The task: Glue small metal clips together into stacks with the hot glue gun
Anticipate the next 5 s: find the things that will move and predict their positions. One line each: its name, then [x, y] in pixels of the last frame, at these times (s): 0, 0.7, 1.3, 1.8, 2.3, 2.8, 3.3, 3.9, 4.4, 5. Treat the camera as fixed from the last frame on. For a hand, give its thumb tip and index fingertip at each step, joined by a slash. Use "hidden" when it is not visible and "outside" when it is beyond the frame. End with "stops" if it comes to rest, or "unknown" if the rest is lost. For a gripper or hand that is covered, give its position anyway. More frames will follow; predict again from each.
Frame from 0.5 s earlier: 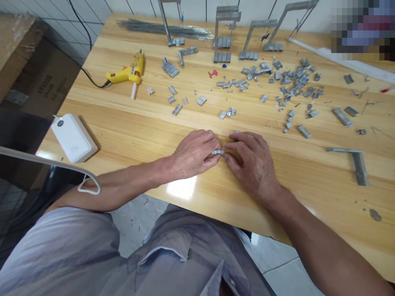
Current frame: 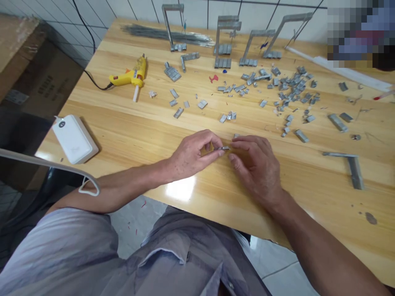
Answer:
yellow hot glue gun: [137, 74] [137, 74] [137, 74] [137, 74] [135, 61] [132, 44] [208, 130] [212, 150] stops
small gray metal clip stack: [224, 149] [229, 153] [230, 155] [235, 153] [235, 152] [245, 145] [263, 134] [256, 138] stops
left hand: [225, 151]/[219, 150] [229, 160]/[223, 157] [230, 160]/[224, 158] [198, 108]/[198, 117] unknown
right hand: [230, 154]/[229, 147] [231, 155]/[229, 156] [230, 159]/[230, 155] [236, 153]/[236, 152] [236, 152]/[236, 152] [246, 146]/[247, 146] [264, 136]/[265, 137] [257, 138]/[259, 139] [254, 138]/[256, 141] [254, 139]/[255, 141]

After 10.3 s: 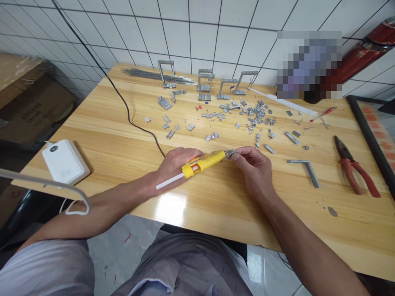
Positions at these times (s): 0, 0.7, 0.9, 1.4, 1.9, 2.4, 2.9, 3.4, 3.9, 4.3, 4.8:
yellow hot glue gun: [203, 164] [137, 109] [128, 107] [130, 114] [129, 116] [127, 118] [204, 167] [208, 176] [208, 177] [207, 177] [205, 173]
left hand: [201, 164]/[203, 161] [136, 121]/[135, 117] [129, 121]/[127, 117] [126, 126]/[123, 123] [126, 127]/[123, 125] [130, 129]/[125, 129] [201, 174]/[205, 161] [203, 179]/[208, 166] [203, 181]/[208, 167] [202, 179]/[207, 167] [199, 177]/[206, 165]

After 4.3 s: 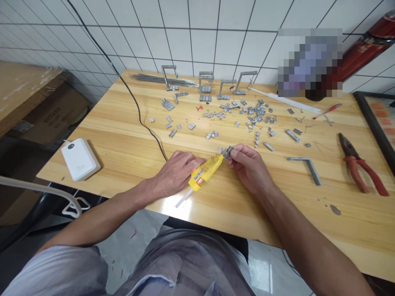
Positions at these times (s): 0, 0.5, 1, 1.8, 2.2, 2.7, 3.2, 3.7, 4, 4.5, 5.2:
yellow hot glue gun: [206, 172] [204, 168] [159, 119] [194, 167] [192, 163] [181, 148] [184, 150] [155, 125] [133, 114] [159, 135] [191, 161]
small gray metal clip stack: [228, 152] [228, 152] [228, 153] [227, 152] [229, 152] [232, 151] [240, 152] [241, 152] [245, 154] [240, 158] [231, 163]
left hand: [201, 174]/[206, 163] [198, 172]/[204, 161] [162, 133]/[159, 130] [192, 179]/[195, 173] [193, 177]/[191, 174] [186, 163]/[192, 161] [188, 165]/[193, 162] [166, 143]/[169, 139] [149, 129]/[149, 125] [165, 151]/[169, 148] [189, 184]/[196, 179]
right hand: [228, 153]/[232, 154] [228, 152]/[232, 154] [227, 153]/[231, 155] [227, 153]/[231, 154] [228, 152]/[232, 155] [232, 149]/[234, 155] [240, 151]/[238, 155] [242, 150]/[238, 153] [245, 152]/[241, 155] [239, 156]/[237, 159] [231, 161]/[229, 161]

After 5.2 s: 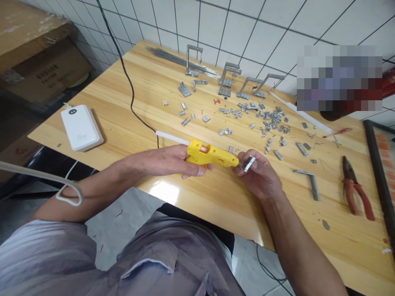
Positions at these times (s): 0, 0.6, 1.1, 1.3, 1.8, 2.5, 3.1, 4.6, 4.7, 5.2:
yellow hot glue gun: [209, 155] [210, 153] [209, 150] [209, 150] [206, 148] [208, 154] [207, 151] [154, 114] stops
small gray metal clip stack: [249, 164] [247, 164] [245, 164] [245, 164] [244, 163] [241, 164] [241, 164] [238, 165] stops
left hand: [205, 177]/[210, 173] [208, 174]/[213, 171] [208, 172]/[210, 169] [208, 172]/[210, 169] [204, 169]/[205, 167] [206, 175]/[209, 170] [206, 171]/[208, 168] [141, 110]/[148, 111] stops
right hand: [251, 163]/[245, 162] [248, 163]/[244, 162] [247, 162]/[243, 160] [247, 163]/[242, 161] [247, 162]/[242, 162] [245, 163]/[240, 161] [244, 163]/[240, 161] [240, 162]/[236, 164] stops

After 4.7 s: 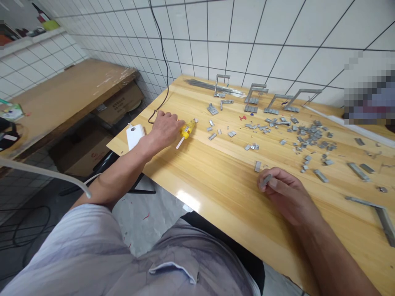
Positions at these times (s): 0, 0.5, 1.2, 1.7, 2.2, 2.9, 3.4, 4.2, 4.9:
yellow hot glue gun: [187, 130] [186, 129] [222, 163] [232, 170] [234, 175] [231, 175] [229, 173] stops
small gray metal clip stack: [266, 181] [265, 181] [275, 175] [270, 171] [268, 173] [268, 173] [267, 173] [265, 173] [263, 174]
left hand: [177, 127]/[181, 129] [176, 129]/[180, 129] [211, 160]/[221, 160] [227, 174]/[234, 168] [231, 179]/[234, 175] [229, 179]/[229, 177] [226, 176]/[228, 174] stops
right hand: [268, 178]/[264, 181] [268, 177]/[263, 179] [279, 174]/[272, 175] [271, 170]/[272, 173] [269, 172]/[268, 174] [269, 172]/[268, 174] [268, 172]/[268, 174] [266, 173]/[265, 175] [264, 173]/[264, 175]

